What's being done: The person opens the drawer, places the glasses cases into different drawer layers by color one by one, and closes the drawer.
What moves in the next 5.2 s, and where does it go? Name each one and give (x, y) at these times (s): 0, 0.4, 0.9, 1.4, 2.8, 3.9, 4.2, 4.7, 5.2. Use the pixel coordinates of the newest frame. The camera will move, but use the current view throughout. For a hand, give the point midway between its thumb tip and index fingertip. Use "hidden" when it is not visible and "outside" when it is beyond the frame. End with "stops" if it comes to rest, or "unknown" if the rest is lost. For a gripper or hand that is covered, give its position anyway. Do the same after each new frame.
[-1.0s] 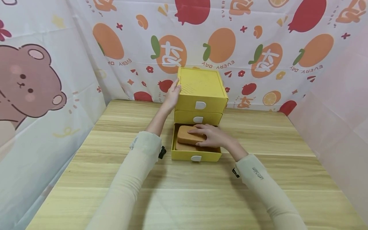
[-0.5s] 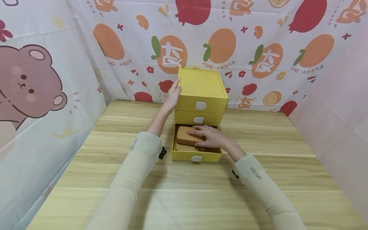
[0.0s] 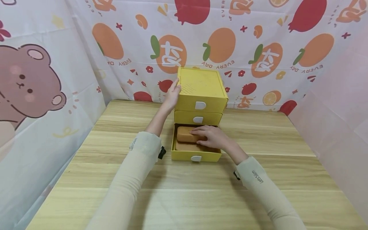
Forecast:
brown glasses case: (194, 135) (195, 134) (194, 133) (195, 131) (196, 132) (196, 130) (196, 129) (196, 127) hidden
yellow drawer with white pull tab: (196, 152) (196, 152) (196, 152) (196, 152) (196, 152) (197, 149) (196, 147) (196, 142) (197, 137)
right hand: (184, 138) (185, 136) (184, 133) (187, 135) (184, 159) (183, 160) (183, 158) (184, 152) (184, 145)

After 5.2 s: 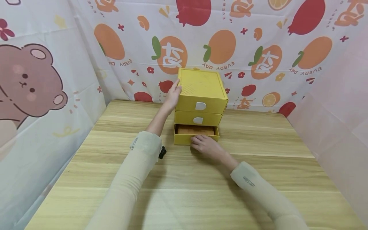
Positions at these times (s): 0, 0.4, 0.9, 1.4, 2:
right hand: (184, 146) (184, 143) (183, 139) (183, 136) unknown

